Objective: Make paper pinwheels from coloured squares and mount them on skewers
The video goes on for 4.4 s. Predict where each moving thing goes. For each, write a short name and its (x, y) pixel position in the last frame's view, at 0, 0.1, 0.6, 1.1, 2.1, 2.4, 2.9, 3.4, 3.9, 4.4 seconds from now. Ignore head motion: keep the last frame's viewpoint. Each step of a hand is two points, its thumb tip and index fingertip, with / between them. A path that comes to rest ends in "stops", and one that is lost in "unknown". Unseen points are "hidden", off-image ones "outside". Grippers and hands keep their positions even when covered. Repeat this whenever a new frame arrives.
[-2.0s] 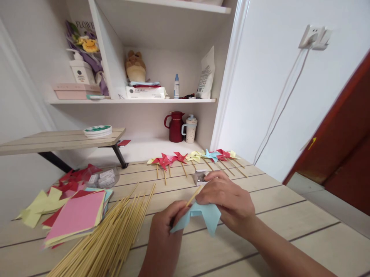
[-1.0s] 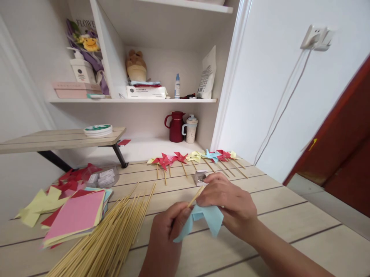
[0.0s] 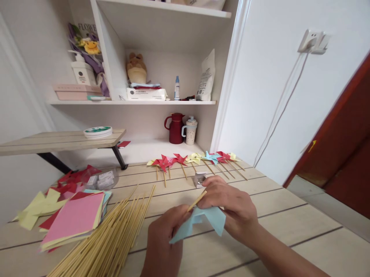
bamboo skewer: (193, 205) (194, 204) (189, 200) (182, 198) (194, 200) (193, 201) (195, 201) stops
left hand: (191, 217)/(197, 222) (190, 219)/(197, 218) (189, 208)/(195, 221) (182, 202)/(188, 214) (191, 212)/(193, 225) (190, 213)/(192, 225) (191, 215)/(194, 225) (186, 216)/(194, 213) (185, 217)/(194, 210) (188, 216)/(195, 215)

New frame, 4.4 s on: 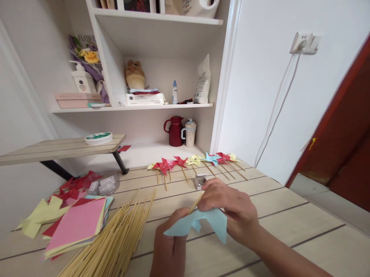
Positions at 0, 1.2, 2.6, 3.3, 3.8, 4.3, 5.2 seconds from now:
light blue paper pinwheel: (199, 220) (200, 219) (213, 232) (207, 227) (210, 230) (206, 224) (156, 189)
bamboo skewer: (194, 206) (193, 207) (202, 215) (202, 212) (200, 222) (194, 214) (170, 224)
left hand: (188, 219)/(196, 217) (190, 217)/(195, 217) (199, 220)/(207, 239) (193, 228)/(199, 233) (190, 234)/(204, 230) (188, 225)/(194, 219) (163, 197)/(168, 198)
right hand: (210, 210)/(201, 213) (208, 207)/(201, 212) (213, 214)/(210, 221) (216, 214)/(213, 198) (215, 214)/(207, 222) (206, 209)/(196, 205) (175, 221)/(174, 226)

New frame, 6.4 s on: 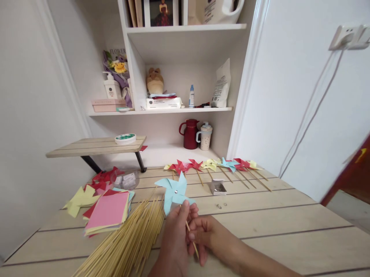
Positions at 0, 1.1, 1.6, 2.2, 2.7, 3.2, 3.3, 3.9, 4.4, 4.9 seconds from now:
light blue paper pinwheel: (176, 192) (185, 183) (181, 183) (173, 180) (178, 166) (230, 140) (235, 141) (217, 158) (213, 163) (213, 163)
bamboo skewer: (188, 230) (193, 219) (190, 218) (185, 209) (191, 188) (242, 163) (244, 163) (227, 173) (226, 173) (225, 176)
left hand: (188, 199)/(194, 209) (193, 203)/(200, 213) (193, 205)/(195, 212) (186, 201)/(187, 204) (194, 202)/(194, 202) (213, 219)/(217, 229) (213, 219)/(217, 230) (215, 225)/(222, 236) stops
right hand: (186, 237)/(190, 242) (190, 219)/(192, 230) (190, 217)/(188, 229) (188, 228)/(192, 225) (198, 203)/(202, 206) (245, 173)/(246, 174) (248, 175)/(249, 176) (230, 174)/(233, 175) (233, 170)/(235, 180) unknown

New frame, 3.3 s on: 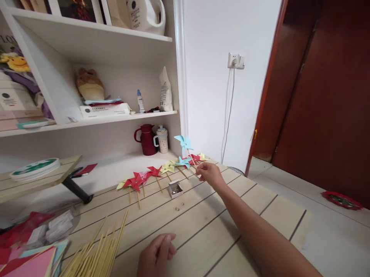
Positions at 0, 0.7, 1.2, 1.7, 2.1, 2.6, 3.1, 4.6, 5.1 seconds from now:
light blue paper pinwheel: (185, 143) (174, 161) (171, 167) stops
bamboo skewer: (193, 162) (183, 174) (182, 174) (182, 178) stops
bamboo skewer: (119, 239) (119, 239) (119, 239) (119, 239) (119, 239) (119, 239) (122, 238) outside outside
left hand: (168, 234)/(176, 241) (172, 239)/(180, 246) (173, 241)/(181, 248) (173, 240)/(181, 246) (175, 245)/(182, 259) outside outside outside outside
right hand: (197, 172)/(197, 173) (185, 174)/(187, 175) (186, 171)/(189, 179) unknown

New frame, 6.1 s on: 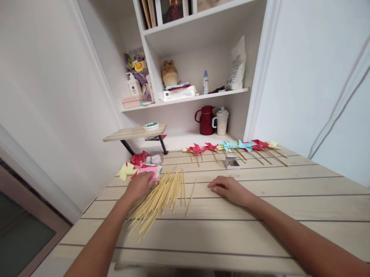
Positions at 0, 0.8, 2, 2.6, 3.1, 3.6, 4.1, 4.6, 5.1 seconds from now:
pink paper square: (148, 173) (148, 172) (232, 166) (230, 171) (224, 165) (222, 171) (220, 169) (227, 169) (229, 171)
left hand: (155, 180)/(153, 183) (153, 179)/(153, 181) (213, 164)/(210, 164) (208, 169)/(207, 169) (200, 165)/(224, 170) (211, 169)/(213, 167) (203, 164)/(210, 164) (193, 163)/(211, 165) (200, 163)/(212, 166)
right hand: (214, 188)/(210, 190) (214, 189)/(210, 190) (238, 155)/(221, 160) (231, 165)/(230, 165) (231, 169)/(231, 169) (231, 170)/(228, 169) (224, 168)/(226, 154) (230, 165)/(232, 152) (229, 167)/(228, 158)

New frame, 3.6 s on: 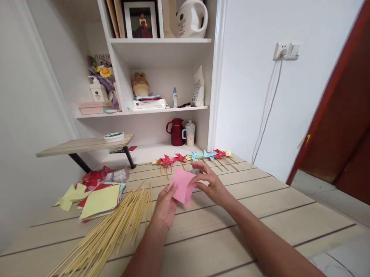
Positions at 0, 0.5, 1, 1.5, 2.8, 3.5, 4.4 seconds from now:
pink paper square: (183, 185) (183, 183) (189, 182) (190, 185) (187, 182) (180, 177) (190, 182)
left hand: (177, 183)/(179, 181) (170, 178)/(177, 177) (160, 177)/(178, 178) (167, 177)/(178, 179) (181, 182)/(184, 181) (174, 179)/(177, 177) (174, 177)/(187, 176)
right hand: (194, 183)/(192, 182) (189, 181)/(192, 166) (194, 177)/(197, 164) (194, 179)/(193, 170) (194, 177)/(193, 166) (190, 183)/(189, 175) (196, 178)/(196, 180)

